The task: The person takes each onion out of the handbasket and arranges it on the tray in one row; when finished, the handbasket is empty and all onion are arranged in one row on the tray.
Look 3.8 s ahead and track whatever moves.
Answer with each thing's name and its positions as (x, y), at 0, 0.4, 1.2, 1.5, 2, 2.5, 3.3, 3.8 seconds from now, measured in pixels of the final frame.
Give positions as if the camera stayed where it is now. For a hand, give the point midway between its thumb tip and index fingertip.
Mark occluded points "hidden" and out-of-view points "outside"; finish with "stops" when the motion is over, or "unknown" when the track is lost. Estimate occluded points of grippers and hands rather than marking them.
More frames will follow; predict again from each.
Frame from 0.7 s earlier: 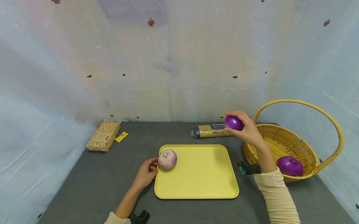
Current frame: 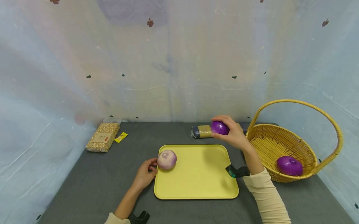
dark purple onion: (220, 128) (213, 131) (205, 138) (204, 140) (201, 144) (199, 147) (196, 151) (196, 153)
right hand: (210, 128) (204, 132) (195, 138) (194, 140) (191, 144) (189, 148) (187, 152) (186, 154)

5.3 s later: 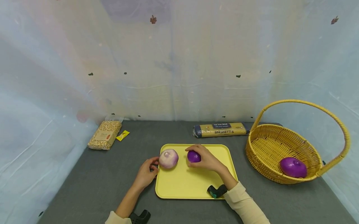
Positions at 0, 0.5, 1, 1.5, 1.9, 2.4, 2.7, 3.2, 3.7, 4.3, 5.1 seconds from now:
right hand: (185, 159) (185, 156) (185, 156) (185, 156) (185, 157) (185, 158) (185, 158) (185, 158) (188, 153) (198, 143) (213, 132)

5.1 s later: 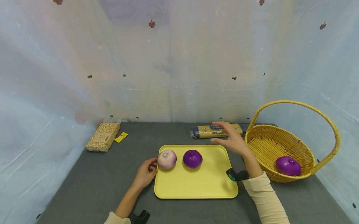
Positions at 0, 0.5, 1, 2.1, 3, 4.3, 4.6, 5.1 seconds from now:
right hand: (211, 132) (227, 126) (236, 124) (256, 121) (264, 120) (271, 127) (272, 129) (272, 137)

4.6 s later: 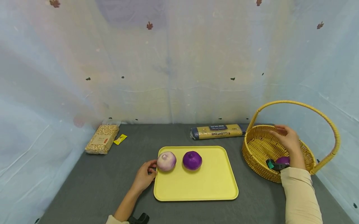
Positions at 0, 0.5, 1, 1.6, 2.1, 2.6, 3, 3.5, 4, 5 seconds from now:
purple and white onion: (288, 166) (288, 166) (288, 166) (288, 166) (287, 166) (286, 164) (281, 155) (267, 146) (249, 146) (232, 147)
right hand: (271, 129) (272, 138) (273, 147) (271, 156) (271, 158) (272, 156) (266, 147) (252, 137) (235, 135) (221, 138)

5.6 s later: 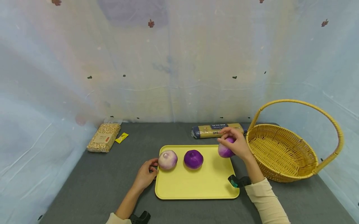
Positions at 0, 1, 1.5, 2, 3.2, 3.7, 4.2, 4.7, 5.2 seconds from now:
purple and white onion: (227, 148) (224, 154) (223, 158) (222, 158) (222, 160) (222, 161) (222, 162) (224, 163) (220, 161)
right hand: (218, 138) (213, 145) (210, 150) (209, 150) (208, 149) (208, 151) (207, 150) (211, 152) (209, 157)

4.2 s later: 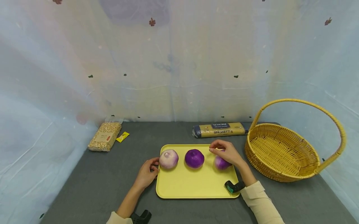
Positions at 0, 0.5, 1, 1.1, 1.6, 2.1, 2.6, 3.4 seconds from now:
right hand: (208, 150) (212, 151) (210, 156) stops

